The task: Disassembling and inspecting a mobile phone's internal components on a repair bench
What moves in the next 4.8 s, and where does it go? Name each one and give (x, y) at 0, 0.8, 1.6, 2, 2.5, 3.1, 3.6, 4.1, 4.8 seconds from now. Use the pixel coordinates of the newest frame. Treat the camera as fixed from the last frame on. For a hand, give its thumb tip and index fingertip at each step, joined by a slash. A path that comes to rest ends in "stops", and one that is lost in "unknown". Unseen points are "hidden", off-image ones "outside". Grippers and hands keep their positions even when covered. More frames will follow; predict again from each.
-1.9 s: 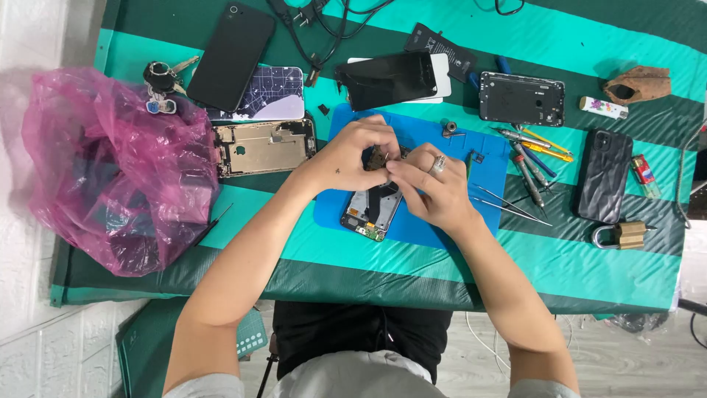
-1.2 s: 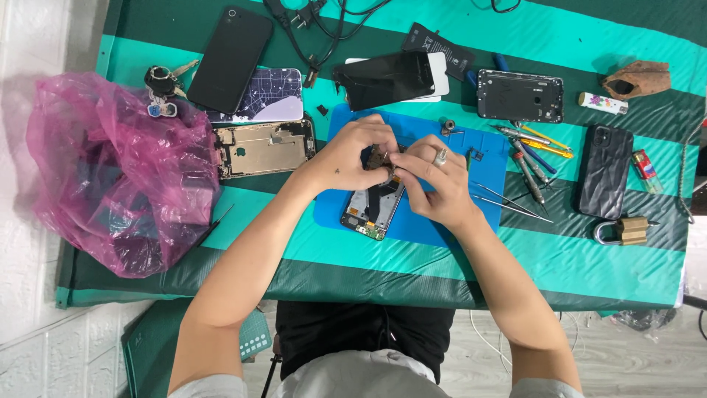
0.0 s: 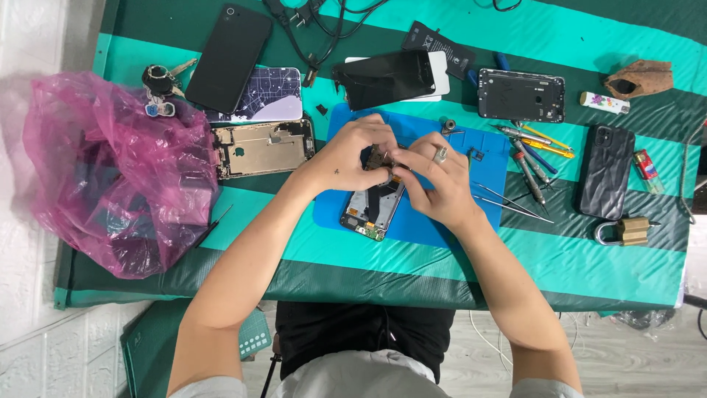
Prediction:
opened phone with exposed circuit board: (377, 197) (376, 197) (377, 195) (381, 192) (389, 193) (390, 187) (391, 185) (399, 165) (454, 148)
black precision screwdriver: hidden hidden (475, 140) (440, 160) (445, 166) (446, 166) (439, 175) (431, 185) (431, 185)
left hand: (385, 169)/(390, 165) (384, 169)/(389, 168) (386, 163)/(392, 166) (371, 142)/(385, 139) (402, 201)/(389, 132) (396, 195)/(386, 122) (397, 203)/(399, 129) (421, 184)/(392, 102) (425, 186)/(431, 148)
right hand: (395, 164)/(391, 150) (395, 166)/(385, 155) (474, 131)/(497, 102) (430, 157)/(424, 138) (435, 156)/(426, 139) (437, 154)/(423, 152) (445, 157)/(423, 155) (423, 151)/(419, 161) (486, 122)/(479, 124)

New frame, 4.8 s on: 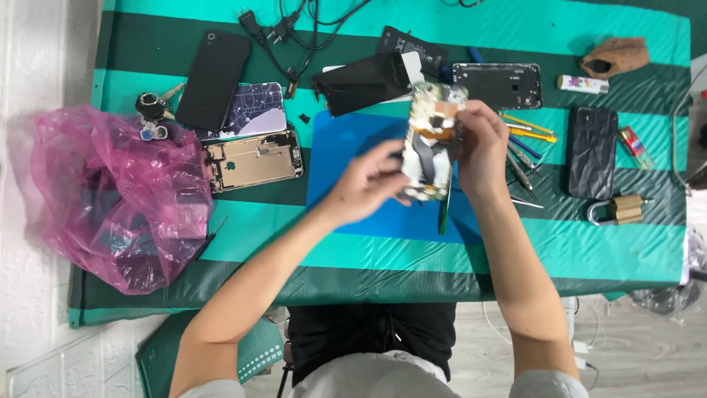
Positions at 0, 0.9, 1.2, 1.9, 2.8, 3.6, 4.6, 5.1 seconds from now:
opened phone with exposed circuit board: (432, 142) (392, 97) (392, 95) (392, 88) (385, 93) (389, 93) (393, 100) (389, 94)
left hand: (408, 181)/(410, 143) (370, 136)/(372, 100) (378, 142)/(372, 97) (380, 146)/(361, 86) (385, 151)/(356, 89) (387, 149)/(356, 87) (390, 155)/(358, 95) (385, 149)/(352, 87)
right hand: (463, 114)/(456, 117) (421, 139)/(409, 126) (418, 135)/(408, 121) (407, 150)/(407, 114) (397, 158)/(399, 120) (396, 151)/(405, 116) (395, 157)/(406, 118) (394, 156)/(408, 118)

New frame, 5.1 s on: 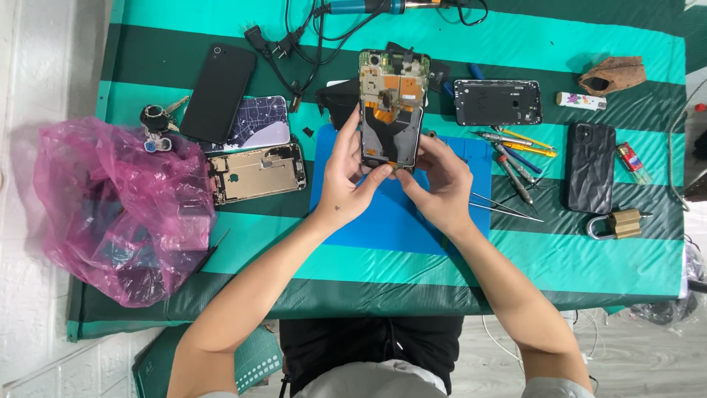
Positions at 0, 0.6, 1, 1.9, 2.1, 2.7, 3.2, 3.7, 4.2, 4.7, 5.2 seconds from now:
opened phone with exposed circuit board: (392, 112) (382, 131) (375, 123) (378, 120) (390, 110) (396, 109) (399, 109) (401, 112) (405, 124) (400, 121) (399, 122)
left hand: (388, 165)/(355, 105) (389, 170)/(357, 118) (390, 170)/(356, 119) (388, 166)/(355, 110) (390, 165)/(354, 107) (391, 169)/(359, 108) (392, 169)/(362, 110) (392, 171)/(363, 112) (389, 168)/(367, 116) stops
right hand: (397, 171)/(411, 135) (399, 175)/(412, 151) (397, 177)/(416, 149) (397, 173)/(408, 147) (402, 164)/(413, 135) (402, 163)/(414, 133) (403, 164)/(418, 130) (400, 166)/(414, 131) (392, 172)/(402, 149) stops

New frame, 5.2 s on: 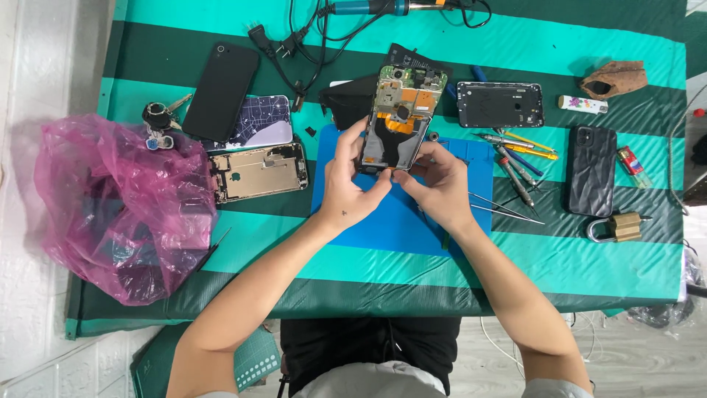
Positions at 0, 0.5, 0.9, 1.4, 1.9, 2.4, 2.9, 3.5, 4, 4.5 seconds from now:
opened phone with exposed circuit board: (402, 123) (399, 117) (399, 120) (399, 120) (413, 123) (422, 131) (423, 131) (419, 128) (421, 124) (415, 125)
left hand: (389, 170)/(372, 117) (394, 170)/(371, 113) (396, 171)/(374, 114) (396, 172)/(371, 115) (398, 170)/(382, 118) (402, 177)/(394, 126) (406, 180)/(395, 126) (404, 178)/(392, 121) (398, 171)/(389, 120) (399, 185)/(378, 113)
right hand: (391, 173)/(401, 154) (394, 171)/(402, 154) (396, 171)/(404, 151) (406, 167)/(405, 150) (414, 153)/(416, 153) (429, 142)/(426, 143) (432, 138)/(430, 147) (423, 150)/(421, 141) (431, 145)/(428, 134) (416, 157)/(418, 135)

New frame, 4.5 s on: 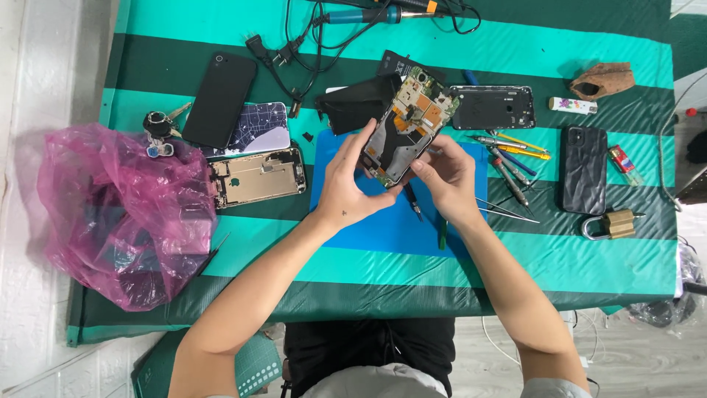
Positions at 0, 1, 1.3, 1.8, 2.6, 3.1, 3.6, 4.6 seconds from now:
opened phone with exposed circuit board: (410, 127) (469, 120) (480, 114) (480, 116) (389, 150) (378, 143) (372, 144) (373, 138)
dark gray Nexus phone back cover: (493, 107) (493, 107) (493, 107) (493, 107) (493, 107) (503, 106) (513, 77) (458, 115)
left hand: (396, 186)/(373, 116) (387, 172)/(375, 122) (354, 151)/(358, 118) (347, 141)/(348, 117) (377, 157)/(385, 145) (367, 144)/(374, 129) (362, 121)/(354, 130) (350, 143)/(380, 123)
right hand: (412, 159)/(413, 137) (480, 142)/(469, 97) (504, 126)/(471, 91) (517, 121)/(471, 102) (420, 148)/(410, 146) (467, 124)/(463, 121) (523, 115)/(542, 125) (433, 157)/(450, 111)

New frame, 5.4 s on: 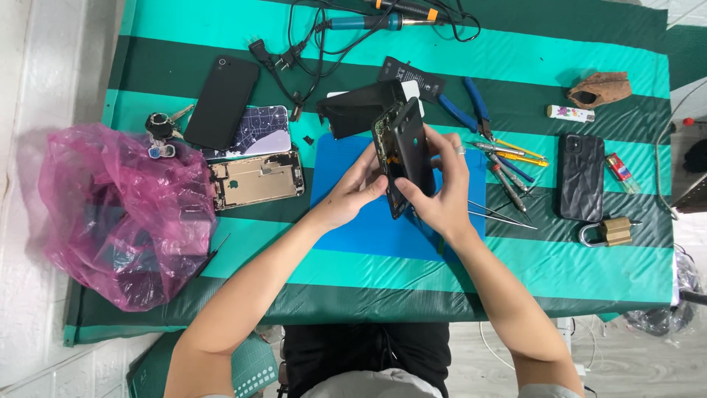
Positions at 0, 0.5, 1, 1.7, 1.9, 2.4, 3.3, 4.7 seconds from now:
opened phone with exposed circuit board: (389, 155) (386, 151) (374, 140) (376, 147) (375, 147) (370, 143) (384, 160) (369, 200)
dark gray Nexus phone back cover: (413, 149) (410, 147) (459, 117) (463, 126) (461, 126) (475, 121) (502, 122) (513, 124)
left hand: (389, 174)/(390, 124) (385, 175)/(384, 131) (338, 140)/(382, 127) (334, 141)/(386, 142) (332, 138)/(388, 139) (333, 139)/(383, 132) (387, 163)/(389, 133) (357, 149)/(361, 151)
right hand: (395, 178)/(424, 124) (395, 176)/(429, 122) (437, 138)/(472, 110) (446, 142)/(477, 116) (444, 143)/(475, 118) (453, 143)/(486, 116) (481, 132)/(492, 113) (460, 127)/(460, 138)

